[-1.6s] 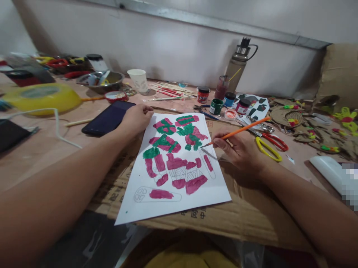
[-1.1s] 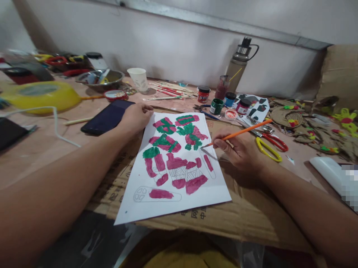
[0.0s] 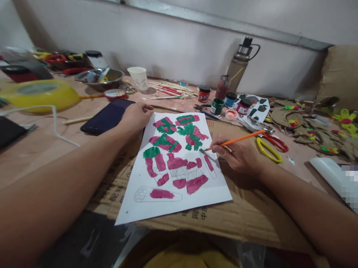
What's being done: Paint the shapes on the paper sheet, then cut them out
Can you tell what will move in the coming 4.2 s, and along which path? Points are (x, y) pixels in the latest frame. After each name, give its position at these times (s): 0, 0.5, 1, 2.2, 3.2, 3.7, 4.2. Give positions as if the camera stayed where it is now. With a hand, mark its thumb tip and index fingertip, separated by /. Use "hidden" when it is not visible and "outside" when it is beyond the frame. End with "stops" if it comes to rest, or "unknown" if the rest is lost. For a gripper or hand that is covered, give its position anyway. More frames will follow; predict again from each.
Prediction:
orange paintbrush: (236, 140) (235, 140) (239, 140) (275, 104) (252, 86) (245, 136) (240, 144)
left hand: (150, 114)/(151, 111) (151, 113)/(151, 111) (150, 113)/(152, 112) (150, 114)/(152, 112) (151, 115)/(154, 113) (131, 89)/(134, 90) (154, 110)/(156, 111)
right hand: (211, 147)/(209, 153) (213, 146)/(210, 151) (217, 145)/(215, 150) (244, 105)/(236, 114) (237, 82)/(235, 92) (222, 139)/(216, 144) (217, 147)/(212, 152)

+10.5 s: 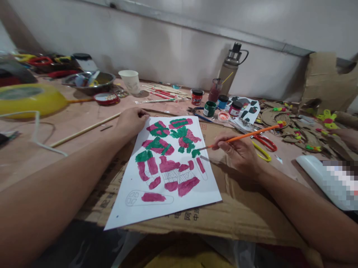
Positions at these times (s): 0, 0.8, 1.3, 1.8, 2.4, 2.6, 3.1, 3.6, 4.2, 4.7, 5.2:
orange paintbrush: (239, 138) (223, 94) (241, 134) (233, 143) (232, 144) (233, 144) (236, 143) (232, 149) stops
right hand: (216, 143)/(212, 149) (213, 95)/(214, 102) (217, 140)/(213, 143) (210, 148)/(208, 156) (212, 149)/(209, 156) (214, 150)/(213, 157) (215, 148)/(211, 154) (209, 154)/(203, 159) (209, 152)/(204, 157) (210, 151)/(207, 159) (211, 151)/(209, 159)

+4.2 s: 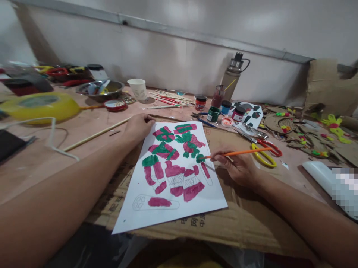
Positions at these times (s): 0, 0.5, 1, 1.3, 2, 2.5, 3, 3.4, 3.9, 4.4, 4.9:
orange paintbrush: (237, 153) (236, 152) (235, 151) (240, 151) (238, 152) (235, 152) (262, 113) (229, 100) (246, 97) (240, 146) (236, 148)
right hand: (214, 157)/(209, 161) (215, 156)/(212, 164) (216, 156)/(214, 164) (219, 154)/(216, 161) (217, 156)/(213, 163) (215, 157)/(212, 165) (237, 112)/(231, 120) (219, 100)/(218, 106) (230, 93)/(229, 102) (216, 151)/(213, 158) (215, 154)/(211, 160)

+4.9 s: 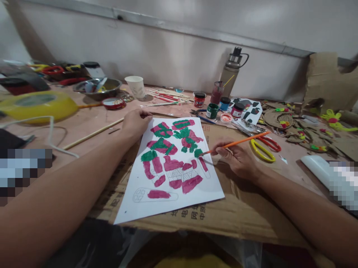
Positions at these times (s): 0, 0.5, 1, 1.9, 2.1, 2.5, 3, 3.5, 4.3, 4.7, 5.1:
orange paintbrush: (234, 144) (233, 143) (233, 142) (237, 142) (235, 142) (254, 126) (239, 94) (235, 91) (237, 96) (225, 98) (248, 91)
right hand: (214, 149)/(210, 156) (213, 150)/(209, 155) (213, 147)/(211, 153) (218, 147)/(215, 155) (216, 147)/(216, 156) (240, 126)/(231, 131) (226, 93)/(225, 102) (224, 91)/(222, 97) (224, 92)/(224, 102) (217, 99)/(216, 104) (230, 89)/(226, 99)

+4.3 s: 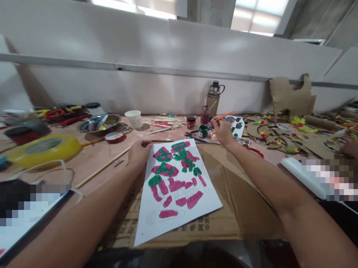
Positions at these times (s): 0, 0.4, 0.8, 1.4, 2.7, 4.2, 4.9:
orange paintbrush: (220, 119) (211, 119) (227, 115) (224, 158) (220, 158) (223, 160) (222, 161)
right hand: (210, 117)/(211, 124) (206, 121)/(205, 125) (213, 115)/(212, 121) (206, 162)/(205, 168) (204, 163)/(202, 169) (208, 165)/(207, 171) (207, 166)/(206, 173)

